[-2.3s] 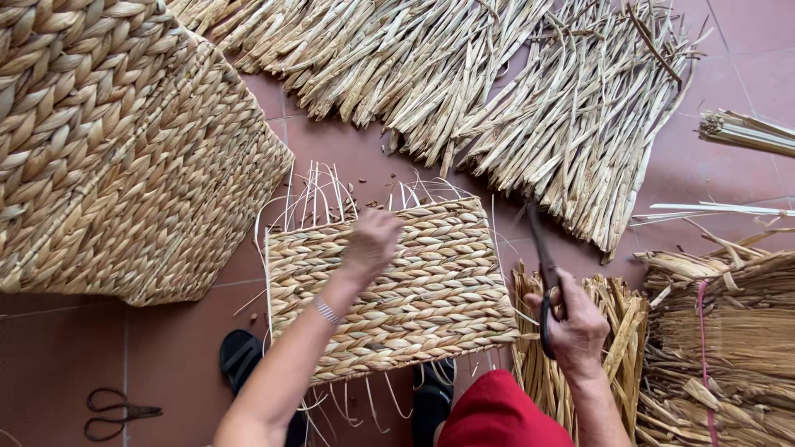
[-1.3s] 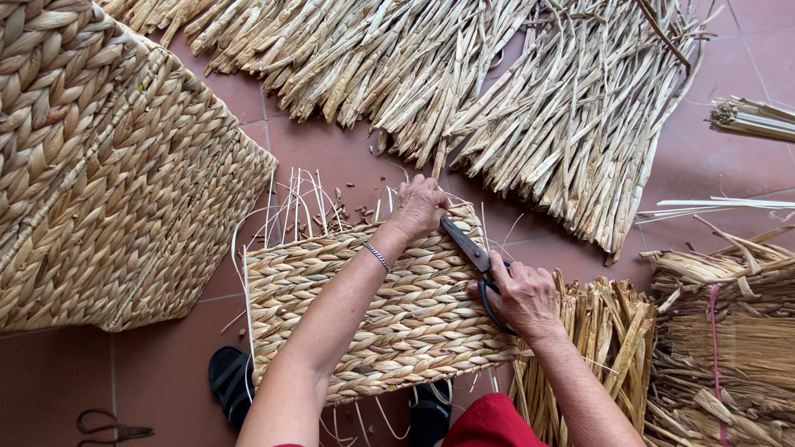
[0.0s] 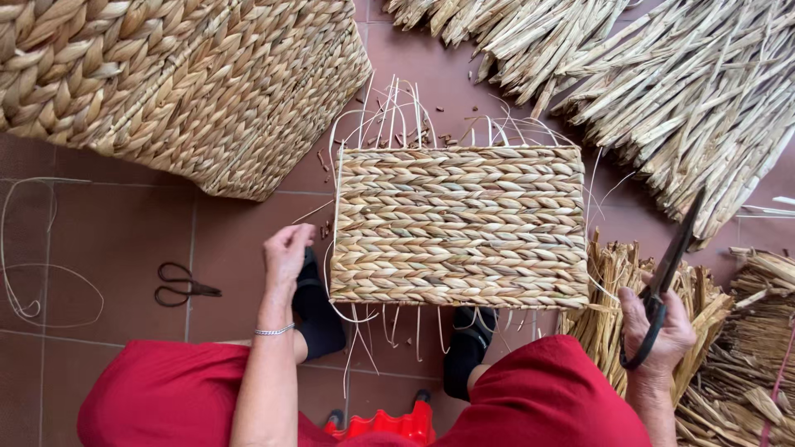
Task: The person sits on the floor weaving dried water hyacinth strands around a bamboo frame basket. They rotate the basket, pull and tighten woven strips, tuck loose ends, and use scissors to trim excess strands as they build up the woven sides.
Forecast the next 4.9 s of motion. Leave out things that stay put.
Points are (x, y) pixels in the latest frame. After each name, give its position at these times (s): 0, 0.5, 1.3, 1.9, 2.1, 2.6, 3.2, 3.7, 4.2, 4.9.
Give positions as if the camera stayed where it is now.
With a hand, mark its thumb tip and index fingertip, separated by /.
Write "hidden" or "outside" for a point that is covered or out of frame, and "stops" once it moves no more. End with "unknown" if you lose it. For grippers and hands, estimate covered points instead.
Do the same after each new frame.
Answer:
large black-handled scissors: (657, 288) (607, 291) (469, 248) (427, 230) (429, 232) (419, 235) (420, 242) (416, 237) (418, 239) (428, 243)
left hand: (307, 228)/(310, 227) (348, 227)/(350, 220) (367, 209)/(369, 209) (360, 206)/(360, 205) (359, 206)/(359, 204) (349, 211)/(325, 192) (352, 211)/(349, 199) (355, 211)/(359, 202) stops
right hand: (624, 290)/(643, 281) (582, 306)/(604, 284) (481, 275)/(481, 234) (443, 251)/(434, 216) (439, 257)/(435, 220) (421, 262)/(426, 220) (425, 267)/(427, 228) (416, 267)/(424, 222) (421, 268)/(424, 220) (421, 255)/(424, 218)

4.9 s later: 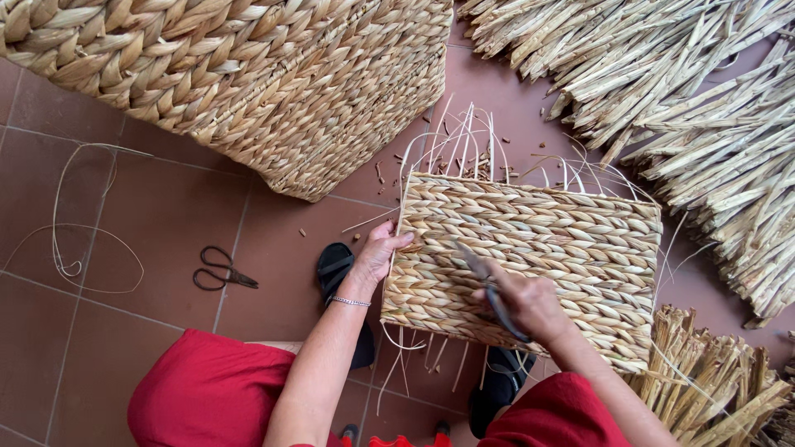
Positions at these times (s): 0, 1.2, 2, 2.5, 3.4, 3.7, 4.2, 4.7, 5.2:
woven basket with yellow frame: (523, 268) (499, 268) (484, 265) (477, 264) (475, 266) (478, 268) (482, 268) (491, 269) (520, 280)
large black-handled scissors: (488, 283) (692, 295) outside outside outside outside outside hidden hidden
left hand: (411, 236)/(416, 221) (382, 223)/(383, 223) (380, 221)/(385, 226) (389, 231)/(386, 226) (389, 232)/(387, 230) (394, 233)/(393, 228) (392, 227)/(390, 223) (381, 230)/(367, 221) (397, 219)/(401, 229)
right hand: (479, 295)/(488, 257) (659, 300)/(686, 283) outside/(715, 436) outside/(591, 439) outside/(582, 446) outside outside outside (656, 293)/(697, 272)

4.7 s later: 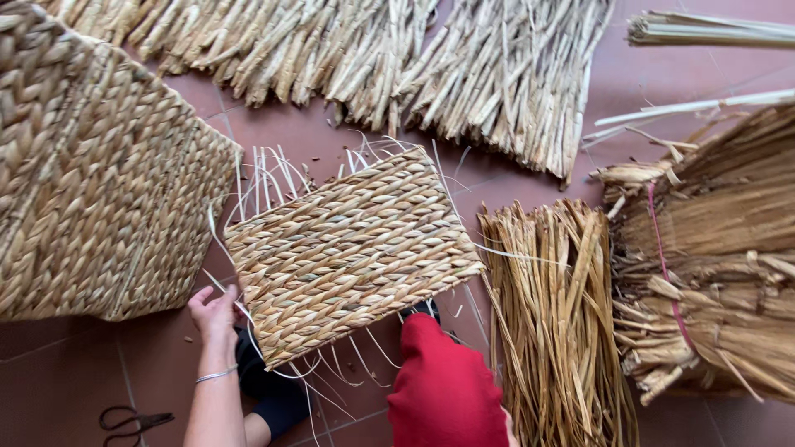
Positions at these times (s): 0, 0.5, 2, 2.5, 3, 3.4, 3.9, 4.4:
woven basket with yellow frame: (353, 253) (351, 246) (304, 327) (292, 310) (292, 313) (287, 310) (290, 333) (273, 328)
left hand: (234, 279)/(216, 279) (231, 261)/(242, 267) outside/(94, 415) outside/(97, 423) (123, 428)/(122, 374) (157, 418)/(156, 373) (163, 412)/(159, 369) (129, 406)/(135, 361)
right hand: (474, 391)/(475, 374) (438, 194)/(457, 164) (584, 338)/(567, 276) (547, 309)/(542, 255) (535, 339)/(544, 269) (525, 337)/(527, 271) (506, 350)/(508, 287) (499, 332)/(492, 272)

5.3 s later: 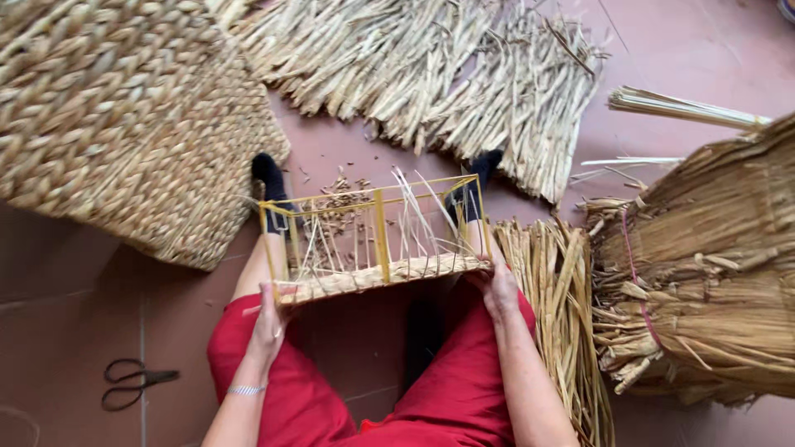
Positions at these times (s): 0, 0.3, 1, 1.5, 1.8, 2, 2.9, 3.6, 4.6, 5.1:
woven basket with yellow frame: (376, 246) (364, 251) (364, 233) (364, 232) (366, 230) stops
left hand: (265, 273)/(305, 276) (278, 295)/(287, 302) (265, 251)/(287, 275) (240, 276)/(265, 277) (237, 280)/(258, 280) (237, 275)/(259, 276) (242, 256)/(269, 266) (252, 245)/(276, 263) (234, 281)/(247, 281) (236, 289)/(247, 288)
right hand: (494, 245)/(477, 246) (490, 257)/(488, 249) (513, 296)/(529, 292) (528, 284)/(529, 287) (534, 285)/(557, 285) (549, 279)/(555, 280) (538, 296)/(542, 297) (582, 284)/(584, 284) (576, 264)/(579, 268) (560, 264)/(574, 246)

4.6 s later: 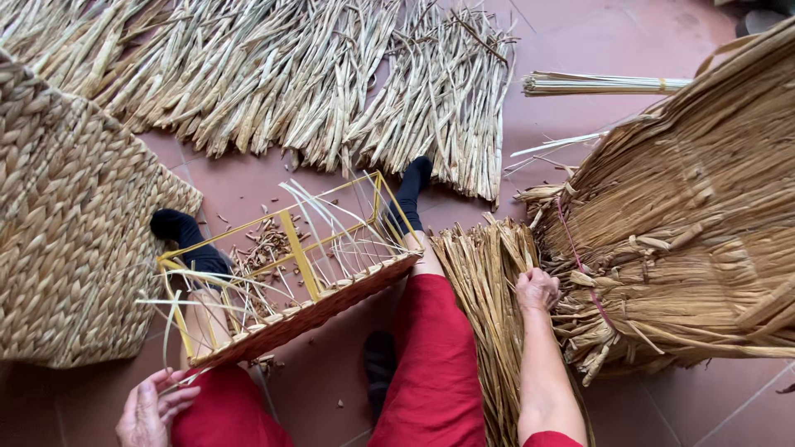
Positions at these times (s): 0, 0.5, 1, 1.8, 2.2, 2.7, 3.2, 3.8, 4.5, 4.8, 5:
woven basket with yellow frame: (292, 273) (293, 274) (309, 257) (302, 245) (311, 241) (316, 238) (316, 237) (315, 240) (310, 244) (308, 244) (300, 248)
dried water hyacinth strand: hidden (527, 263) (521, 236) (269, 345) (262, 348) (244, 347) (257, 330) (265, 327) (253, 319) (262, 318) (260, 326)
left hand: (142, 379)/(165, 369) (148, 386)/(167, 377) (152, 387)/(148, 378) (200, 321)/(180, 313) (199, 321)/(207, 326) (215, 305)/(214, 299) (203, 303)/(214, 293) (196, 303)/(205, 304) (184, 325)/(199, 318) (174, 341)/(192, 338) (193, 355)/(189, 338)
right hand: (520, 264)/(524, 268) (505, 267)/(516, 247) (522, 239)/(537, 242) (277, 349)/(262, 333) (268, 348)/(248, 337) (224, 339)/(207, 331) (220, 323)/(213, 317) (218, 323)/(216, 317) (223, 320)/(229, 315) (225, 323)/(227, 318) (220, 323)/(221, 310)

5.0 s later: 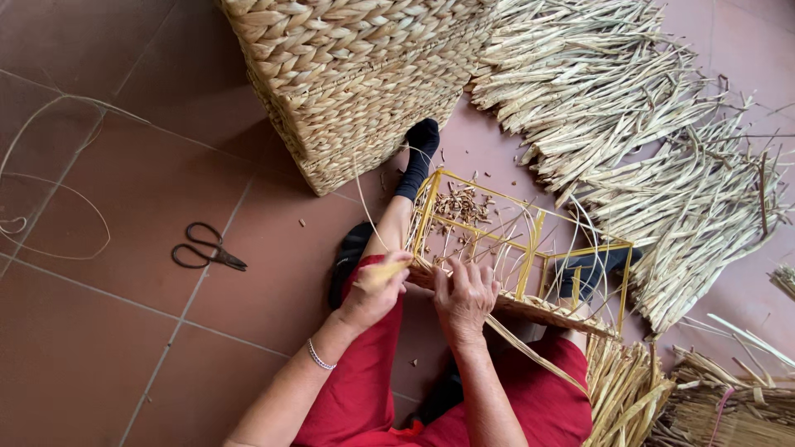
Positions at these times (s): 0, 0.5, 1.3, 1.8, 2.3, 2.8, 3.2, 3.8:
dried water hyacinth strand: (466, 300) (474, 305) (481, 311) (478, 323) (495, 324) (498, 307) (504, 303) (491, 311)
left hand: (402, 272)/(408, 258) (430, 262)/(425, 253) (428, 265)/(426, 261) (432, 258)/(432, 235) (429, 278)/(453, 270) (451, 307)/(443, 290) (447, 289)/(453, 276) (441, 267)/(439, 263)
right hand: (438, 269)/(448, 262) (437, 282)/(438, 271) (467, 277)/(469, 283) (460, 298)/(472, 296) (496, 330)/(505, 312) (506, 317)/(520, 317) (534, 306)/(543, 306) (462, 289)/(479, 298)

